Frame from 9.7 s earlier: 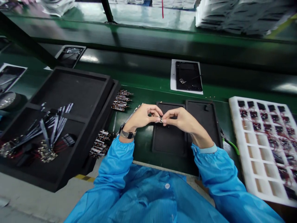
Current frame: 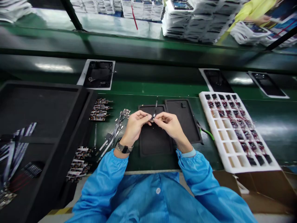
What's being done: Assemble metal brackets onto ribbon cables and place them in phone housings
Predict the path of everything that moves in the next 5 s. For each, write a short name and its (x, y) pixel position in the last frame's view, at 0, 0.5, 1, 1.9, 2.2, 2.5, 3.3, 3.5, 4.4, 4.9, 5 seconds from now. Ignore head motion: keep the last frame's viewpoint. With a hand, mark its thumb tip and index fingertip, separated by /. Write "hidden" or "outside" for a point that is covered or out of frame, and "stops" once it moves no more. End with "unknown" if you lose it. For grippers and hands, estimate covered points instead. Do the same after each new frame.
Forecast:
ribbon cable with small circuit board: (154, 115) (154, 115) (156, 120) (147, 114) (139, 109) (140, 106) (143, 110) (142, 113) (148, 123) (151, 125) (152, 125)
left hand: (152, 116)/(148, 117) (154, 117)/(149, 118) (156, 120)/(151, 121) (146, 114)/(143, 114) (139, 110)/(134, 110) (139, 110)/(136, 109) (140, 111)/(138, 110) (141, 111)/(139, 107) (149, 122)/(151, 118) (150, 124)/(153, 123) (150, 125)/(154, 124)
right hand: (154, 120)/(155, 121) (153, 121)/(154, 122) (155, 124)/(155, 125) (157, 123)/(156, 120) (153, 129)/(153, 130) (155, 125)/(154, 124) (160, 118)/(158, 115) (160, 119)/(159, 117) (153, 126)/(152, 126) (152, 128)/(152, 129) (152, 128)/(153, 130)

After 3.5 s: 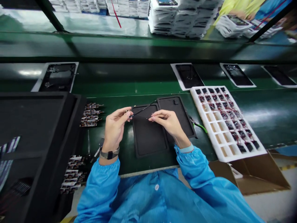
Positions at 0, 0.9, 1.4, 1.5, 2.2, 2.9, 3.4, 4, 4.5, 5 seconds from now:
ribbon cable with small circuit board: (135, 114) (143, 122) (146, 125) (147, 125) (148, 126) (146, 125) (147, 126) (143, 126) (181, 78) (203, 77)
left hand: (132, 112)/(130, 108) (142, 122)/(144, 119) (143, 124)/(146, 123) (143, 125)/(148, 124) (144, 128)/(148, 129) (143, 128)/(146, 127) (144, 129)/(147, 127) (143, 127)/(144, 124) (203, 71)/(209, 69) (222, 78)/(217, 78)
right hand: (152, 118)/(152, 116) (147, 126)/(145, 127) (146, 128)/(146, 129) (146, 128)/(147, 130) (147, 133)/(147, 134) (145, 130)/(146, 132) (146, 131)/(147, 132) (154, 123)/(151, 121) (172, 110)/(169, 111) (167, 114)/(166, 116)

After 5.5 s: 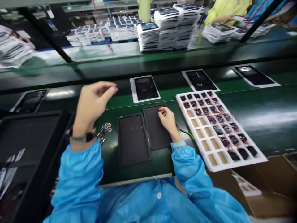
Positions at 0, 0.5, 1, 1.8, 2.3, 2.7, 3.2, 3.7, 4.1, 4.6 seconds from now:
ribbon cable with small circuit board: hidden hidden (99, 135) (101, 137) (116, 119) (126, 124) (131, 126) (131, 126) (131, 128) (132, 130)
left hand: (117, 88)/(118, 87) (93, 149)/(94, 146) (98, 136)/(98, 129) (96, 130)/(96, 127) (113, 124)/(109, 122) (125, 127)/(121, 125) (130, 129)/(128, 126) (131, 129)/(129, 127) (130, 131)/(128, 129) (130, 134)/(129, 131)
right hand: (160, 112)/(159, 110) (159, 109)/(163, 108) (160, 106)/(162, 110) (143, 119)/(145, 119) (135, 126)/(138, 127) (132, 131)/(135, 132) (132, 130)/(134, 131) (131, 130)/(135, 131) (131, 132)/(134, 133) (130, 136)/(134, 136)

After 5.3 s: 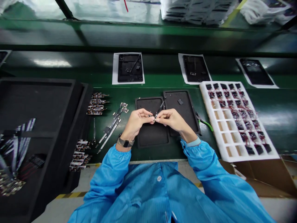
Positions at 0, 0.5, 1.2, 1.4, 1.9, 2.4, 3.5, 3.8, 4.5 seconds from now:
ribbon cable with small circuit board: (157, 114) (133, 102) (132, 102) (132, 100) (136, 107) (153, 112) (151, 110) (151, 115) (152, 119)
left hand: (156, 118)/(152, 115) (132, 103)/(127, 99) (130, 103)/(127, 98) (130, 103)/(128, 98) (135, 105)/(131, 97) (152, 118)/(152, 118) (148, 112)/(143, 102) (149, 116)/(151, 110) (150, 121)/(153, 120)
right hand: (155, 120)/(156, 121) (158, 112)/(157, 110) (157, 111)/(157, 114) (160, 112)/(162, 114) (157, 114)/(159, 115) (152, 115)/(155, 116) (154, 113)/(155, 114) (153, 117)/(153, 120) (153, 124)/(154, 126)

